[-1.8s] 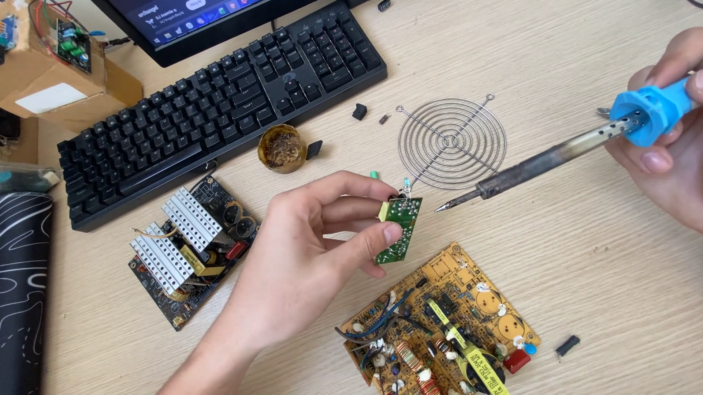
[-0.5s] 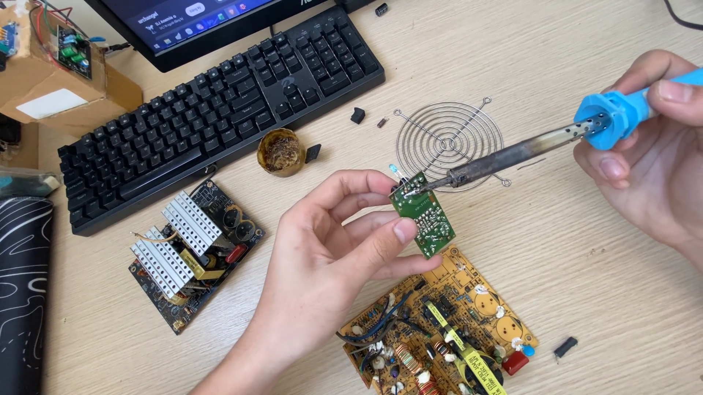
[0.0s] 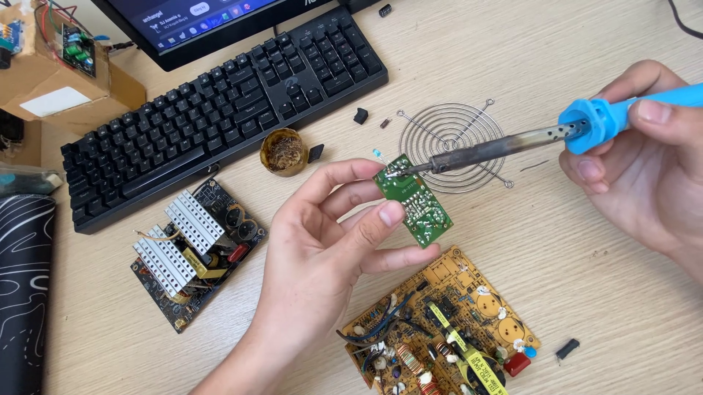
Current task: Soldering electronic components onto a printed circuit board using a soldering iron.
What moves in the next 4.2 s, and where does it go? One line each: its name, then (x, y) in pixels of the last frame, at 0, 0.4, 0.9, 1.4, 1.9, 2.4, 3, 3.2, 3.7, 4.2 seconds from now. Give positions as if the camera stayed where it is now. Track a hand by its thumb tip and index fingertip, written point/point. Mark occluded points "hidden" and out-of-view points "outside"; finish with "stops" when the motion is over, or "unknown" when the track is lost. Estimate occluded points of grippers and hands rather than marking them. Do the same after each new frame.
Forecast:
blue-handled soldering iron: (565, 132) (544, 133) (529, 141) (519, 150) (592, 97) (590, 125) (623, 127) (621, 129) (612, 130) (638, 123)
small green circuit board: (414, 202) (397, 189) (386, 185) (381, 182) (383, 184) (400, 207) (410, 219) stops
left hand: (393, 211)/(384, 175) (378, 201)/(372, 178) (364, 191)/(360, 177) (360, 189)/(356, 176) (367, 191)/(364, 164) (391, 222)/(391, 174) (405, 243)/(405, 192) (395, 236)/(399, 195) (400, 238)/(401, 193) (401, 244)/(402, 196)
right hand: (635, 111)/(611, 108) (612, 124)/(591, 111) (595, 142)/(580, 123) (590, 161)/(575, 133) (660, 86)/(643, 75) (660, 93)/(629, 99) (688, 85)/(655, 96) (688, 86)/(660, 94) (684, 91)/(653, 91) outside/(675, 85)

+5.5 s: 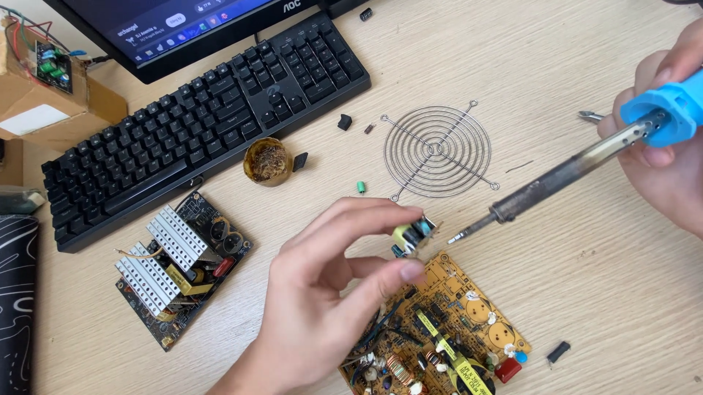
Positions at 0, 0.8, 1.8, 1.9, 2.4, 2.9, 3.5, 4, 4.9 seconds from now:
blue-handled soldering iron: (641, 127) (559, 132) (549, 138) (557, 129) (549, 143) (544, 144) (538, 146) stops
small green circuit board: (413, 236) (381, 231) (383, 245) (386, 247) (385, 250) stops
left hand: (415, 267)/(417, 219) (366, 221)/(386, 203) (373, 226)/(401, 229) (375, 229)/(408, 228) (378, 233)/(410, 230) (377, 234)/(410, 242) (378, 234)/(411, 237) (380, 236)/(404, 239) (378, 236)/(405, 237)
right hand: outside/(670, 81) (617, 99)/(593, 103) (599, 104)/(575, 112) (608, 97)/(586, 104) (597, 107)/(573, 115) (593, 106)/(571, 117) (586, 109)/(560, 118) stops

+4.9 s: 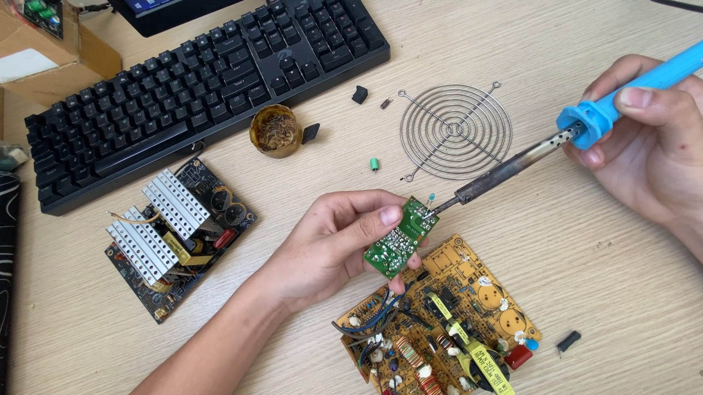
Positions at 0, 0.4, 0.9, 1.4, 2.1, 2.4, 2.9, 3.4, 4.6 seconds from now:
left hand: (397, 219)/(422, 222) (405, 236)/(424, 231) (399, 225)/(423, 223) (395, 210)/(423, 233) (390, 207)/(420, 225) (392, 207)/(417, 232) (394, 212)/(415, 240) (396, 215)/(416, 246) (394, 213)/(419, 240)
right hand: (619, 95)/(593, 106) (614, 103)/(587, 111) (612, 100)/(585, 109) (613, 101)/(586, 107) (610, 103)/(585, 107) (611, 102)/(582, 108) (610, 105)/(580, 112) (612, 110)/(581, 115) (615, 106)/(586, 112)

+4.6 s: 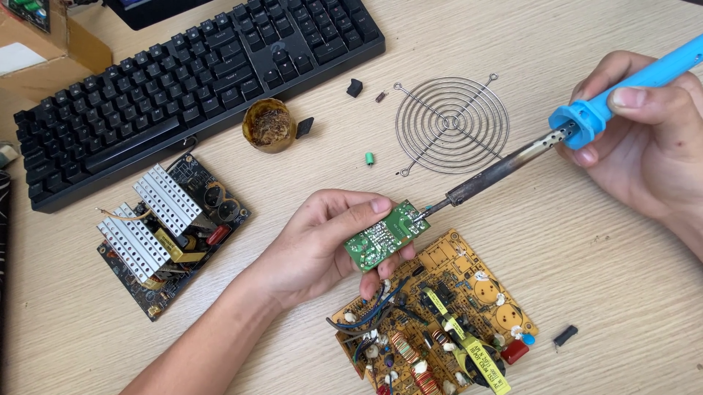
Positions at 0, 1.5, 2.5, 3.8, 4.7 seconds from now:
small green circuit board: (387, 236) (387, 235) (387, 237) (390, 239) (410, 239)
left hand: (389, 209)/(415, 236) (391, 208)/(412, 235) (392, 210)/(415, 237) (393, 212)/(415, 240) (394, 223)/(416, 205)
right hand: (615, 98)/(585, 105) (609, 102)/(578, 107) (619, 100)/(589, 106) (614, 102)/(585, 108) (630, 92)/(602, 99)

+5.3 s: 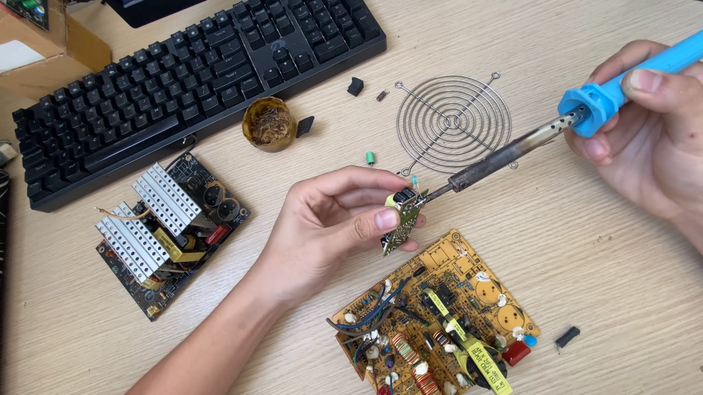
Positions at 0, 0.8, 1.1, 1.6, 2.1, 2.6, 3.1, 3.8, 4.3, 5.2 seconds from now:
blue-handled soldering iron: (567, 121) (561, 123) (562, 122) (561, 115) (555, 101) stops
small green circuit board: (403, 219) (402, 224) (402, 216) (386, 201) (382, 203) (387, 204) (389, 210) (383, 216) (390, 221) (372, 174)
left hand: (396, 222)/(407, 191) (399, 224)/(414, 200) (399, 220)/(416, 191) (402, 220)/(402, 181) (386, 211)/(387, 175) (385, 211)/(387, 189) (388, 215)/(392, 191) (403, 243)/(390, 187) (368, 223)/(399, 214) (374, 209)/(376, 197)
right hand: (631, 80)/(600, 91) (617, 78)/(590, 92) (620, 76)/(592, 93) (614, 71)/(594, 90) (614, 52)/(598, 82) stops

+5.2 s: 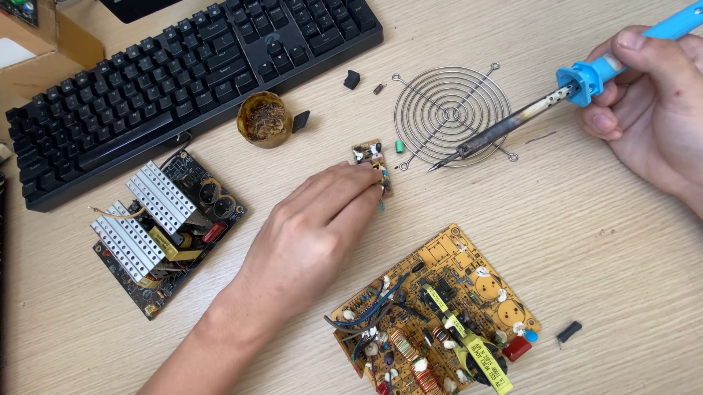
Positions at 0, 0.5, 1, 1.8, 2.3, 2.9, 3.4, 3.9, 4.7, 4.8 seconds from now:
blue-handled soldering iron: (558, 94) (558, 96) (556, 97) (556, 99) (555, 101) (555, 114) (554, 120) (633, 56) (601, 80) (601, 79)
small green circuit board: (371, 168) (370, 161) (376, 161) (371, 164) (376, 169) (366, 169) (409, 202) (408, 199) (379, 166) (378, 165)
left hand: (373, 203)/(376, 191) (349, 204)/(377, 184) (364, 208)/(377, 195) (362, 196)/(371, 172) (369, 199)/(377, 179) (354, 183)/(361, 167) (405, 240)/(390, 192) (435, 231)/(422, 207) (368, 209)/(387, 182) (369, 208)/(386, 183)
right hand: (618, 40)/(602, 70) (617, 43)/(601, 73) (615, 39)/(596, 76) (613, 42)/(597, 76) (615, 44)/(595, 77) (612, 54)/(589, 85) (612, 62)/(585, 89) outside/(678, 21) (664, 19)/(640, 54) (665, 18)/(638, 53)

